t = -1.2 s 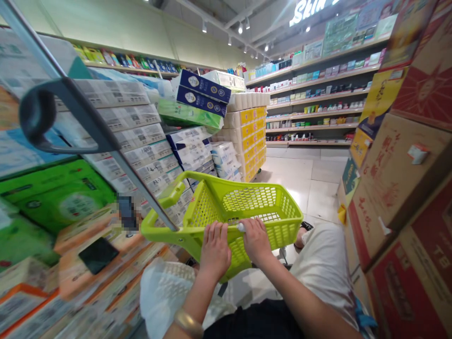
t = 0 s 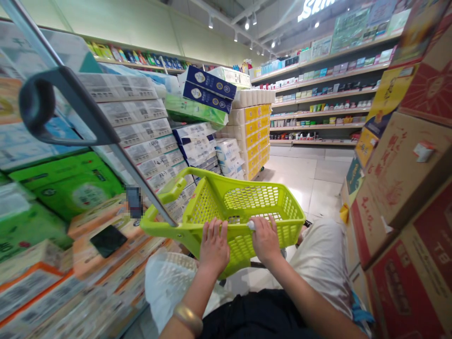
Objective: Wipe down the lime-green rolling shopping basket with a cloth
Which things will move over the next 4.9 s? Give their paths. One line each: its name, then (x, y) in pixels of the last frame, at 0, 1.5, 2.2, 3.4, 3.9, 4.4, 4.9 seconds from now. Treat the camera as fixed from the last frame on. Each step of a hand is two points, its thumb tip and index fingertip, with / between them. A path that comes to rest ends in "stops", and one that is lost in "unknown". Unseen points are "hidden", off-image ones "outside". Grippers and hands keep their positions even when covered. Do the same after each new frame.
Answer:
lime-green rolling shopping basket: (230, 221) (230, 222) (227, 213) (225, 216) (218, 217) (214, 219) (212, 219)
small white cloth: (251, 225) (257, 226) (258, 218) (275, 217) (260, 222) (246, 225) (275, 218)
left hand: (225, 242)/(227, 222) (225, 241)/(228, 222) (219, 231)/(221, 215) (237, 240)/(242, 217) (232, 242)/(234, 220) (230, 242)/(230, 222) (229, 244)/(231, 224)
right hand: (257, 229)/(249, 221) (263, 229)/(255, 222) (265, 221)/(257, 214) (278, 222)/(272, 213) (267, 227)/(259, 217) (253, 231)/(245, 220) (278, 224)/(273, 213)

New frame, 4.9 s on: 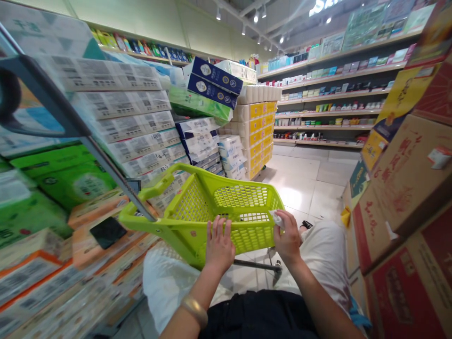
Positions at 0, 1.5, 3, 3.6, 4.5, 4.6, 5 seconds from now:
small white cloth: (276, 218) (262, 222) (248, 225) (252, 225) (266, 219) (260, 217) (256, 218)
left hand: (229, 242)/(231, 222) (230, 243)/(231, 221) (228, 243)/(230, 223) (227, 243)/(230, 223) (228, 236)/(231, 218) stops
right hand: (280, 225)/(275, 213) (263, 228)/(256, 218) (248, 227)/(244, 223) (253, 226)/(248, 221) (264, 219)/(260, 216) (258, 218)/(255, 215) (256, 219)/(252, 214)

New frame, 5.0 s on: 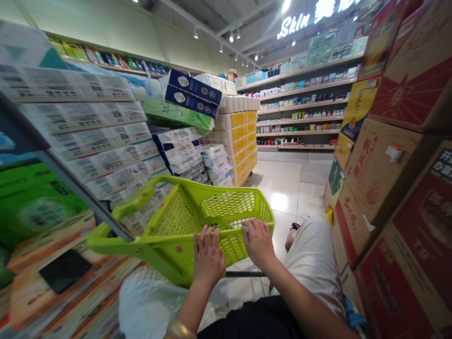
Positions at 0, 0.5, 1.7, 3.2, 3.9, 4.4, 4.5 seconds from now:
small white cloth: (245, 229) (241, 230) (246, 230) (253, 225) (234, 232) (260, 226) (247, 229)
right hand: (245, 230)/(240, 225) (245, 234)/(239, 224) (249, 234)/(243, 222) (254, 232)/(249, 218) (241, 237)/(233, 223) (261, 232)/(256, 218) (251, 235)/(244, 222)

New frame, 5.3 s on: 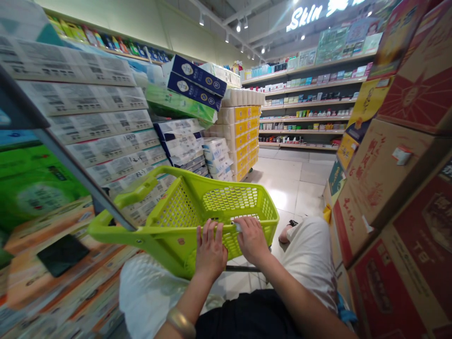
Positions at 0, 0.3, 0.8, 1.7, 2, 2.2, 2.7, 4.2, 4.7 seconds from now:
lime-green rolling shopping basket: (196, 222) (197, 222) (207, 217) (223, 206) (226, 204) (226, 205) (235, 202) (238, 198) (238, 197)
small white cloth: (238, 227) (259, 223) (261, 223) (260, 232) (258, 233) (258, 232) (267, 235) (226, 234) (246, 228)
left hand: (221, 244)/(222, 225) (221, 245)/(223, 225) (224, 243)/(226, 223) (218, 235)/(223, 212) (216, 232)/(223, 210) (217, 233)/(223, 210) (223, 233)/(230, 210) (224, 242)/(227, 222) (222, 247)/(222, 226)
right hand: (242, 234)/(233, 222) (260, 227)/(254, 218) (264, 228)/(257, 219) (262, 235)/(255, 225) (260, 237)/(254, 225) (260, 238)/(253, 226) (269, 240)/(261, 229) (232, 237)/(224, 224) (250, 234)/(243, 219)

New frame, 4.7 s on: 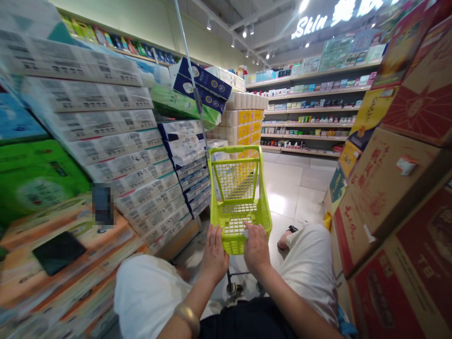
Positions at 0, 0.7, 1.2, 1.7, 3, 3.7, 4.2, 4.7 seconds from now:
small white cloth: (246, 233) (258, 230) (233, 232) (255, 231) (237, 236) (223, 237) (249, 234) (251, 236)
right hand: (250, 239)/(244, 223) (261, 237)/(254, 223) (238, 239)/(229, 229) (257, 239)/(251, 224) (243, 243)/(233, 229) (230, 243)/(220, 233) (252, 239)/(243, 230) (255, 243)/(246, 232)

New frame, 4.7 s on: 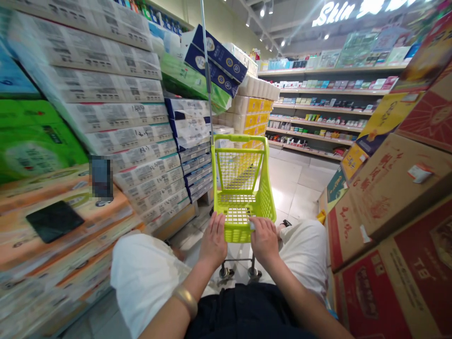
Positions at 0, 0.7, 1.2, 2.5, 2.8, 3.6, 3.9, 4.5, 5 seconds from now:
lime-green rolling shopping basket: (242, 190) (241, 190) (241, 190) (242, 191) (242, 191) (243, 190) (241, 190) (239, 193) (237, 199)
small white cloth: (252, 225) (257, 224) (233, 226) (247, 226) (251, 225) (230, 229) (259, 225) (244, 234) (251, 227)
left hand: (221, 238)/(225, 216) (219, 237)/(224, 215) (220, 237)/(224, 216) (219, 238)/(225, 218) (221, 238)/(225, 218) (220, 238)/(225, 218) (219, 238)/(226, 218) (204, 233)/(209, 213) (211, 243)/(220, 220)
right hand: (256, 232)/(247, 220) (260, 231)/(253, 218) (239, 232)/(231, 218) (252, 233)/(244, 220) (253, 233)/(246, 220) (236, 236)/(226, 222) (262, 230)/(254, 221) (250, 241)/(240, 229) (259, 240)/(249, 231)

